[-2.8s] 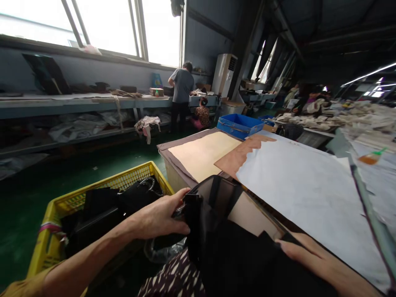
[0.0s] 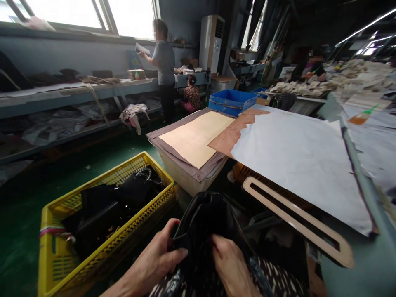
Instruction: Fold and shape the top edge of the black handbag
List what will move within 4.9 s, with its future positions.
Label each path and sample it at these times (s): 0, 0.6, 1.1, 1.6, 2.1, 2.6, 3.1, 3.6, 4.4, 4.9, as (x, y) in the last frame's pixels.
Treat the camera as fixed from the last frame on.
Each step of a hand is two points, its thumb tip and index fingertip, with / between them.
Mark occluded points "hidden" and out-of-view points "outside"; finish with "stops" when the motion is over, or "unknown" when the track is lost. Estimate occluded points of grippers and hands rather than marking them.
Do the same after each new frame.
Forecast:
black handbag: (209, 238) (218, 242) (214, 243) (217, 242) (221, 244) stops
left hand: (186, 252)/(186, 232) (165, 246)/(168, 221) (167, 226)/(170, 197) (215, 210)/(218, 206) (222, 208)/(218, 208) (224, 208)/(219, 208) (225, 208)/(218, 206) (227, 208)/(219, 207) (230, 208)/(233, 203) (230, 207)/(231, 210)
right hand: (218, 242)/(208, 239) (260, 239)/(256, 240) (246, 245)/(242, 241) (247, 246)/(249, 259) (254, 244)/(250, 250) (257, 237)/(250, 227) (259, 238)/(252, 230) (260, 241)/(254, 237) (262, 242)/(251, 234) (267, 240)/(253, 231)

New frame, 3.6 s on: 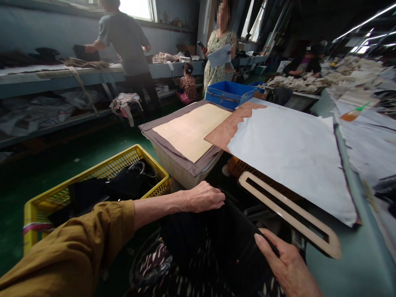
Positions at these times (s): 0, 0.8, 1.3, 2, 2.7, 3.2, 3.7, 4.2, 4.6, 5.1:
black handbag: (217, 243) (217, 243) (218, 242) (213, 243) (213, 238) (209, 244) (208, 250) (209, 251) (210, 251) (214, 252)
left hand: (223, 204)/(215, 203) (226, 204)/(230, 199) (226, 204)/(227, 206) (224, 209)/(224, 211) (204, 213)/(214, 190) (197, 205)/(220, 199) (218, 218)/(221, 213) (219, 211)/(216, 212) (216, 207)/(215, 210) (218, 210)/(220, 210)
right hand: (255, 237)/(249, 232) (258, 239)/(247, 230) (264, 238)/(249, 227) (251, 227)/(247, 226) (239, 214)/(240, 217) (240, 222)/(239, 229) (237, 224)/(236, 225) (241, 224)/(240, 230) (241, 225)/(241, 233) (244, 226)/(244, 235)

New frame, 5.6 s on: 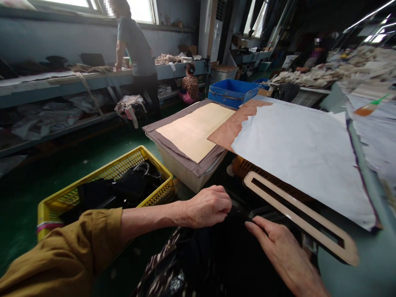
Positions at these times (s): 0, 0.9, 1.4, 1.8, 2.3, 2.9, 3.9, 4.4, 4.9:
black handbag: (220, 257) (221, 257) (224, 255) (216, 257) (222, 251) (222, 224) (207, 227) (162, 216) (203, 225)
left hand: (224, 214)/(223, 218) (223, 205)/(226, 209) (226, 209)/(230, 209) (227, 210)/(230, 215) (222, 244)/(220, 199) (193, 204)/(202, 197) (188, 204)/(191, 202) (196, 206)/(192, 206) (188, 204)/(190, 201)
right hand: (248, 221)/(250, 236) (247, 227)/(248, 242) (248, 227)/(252, 244) (235, 216)/(231, 212) (235, 211)/(232, 219) (248, 205)/(248, 211) (229, 203)/(233, 210) unknown

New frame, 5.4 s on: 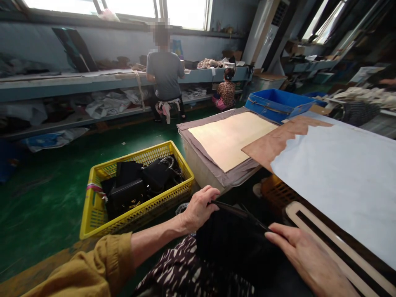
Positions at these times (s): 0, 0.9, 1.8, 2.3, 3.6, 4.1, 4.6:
black handbag: (238, 247) (237, 247) (237, 256) (234, 257) (227, 249) (221, 245) (220, 246)
left hand: (217, 208)/(221, 198) (220, 207)/(222, 207) (232, 216)/(228, 214) (236, 213)/(233, 214) (222, 220)/(219, 219) (213, 218)/(215, 213) (207, 213)/(206, 215)
right hand: (267, 231)/(270, 244) (268, 229)/(271, 241) (256, 226)/(254, 235) (253, 225)/(252, 233) (234, 210)/(229, 209) (230, 206)/(232, 215) (228, 205)/(230, 214)

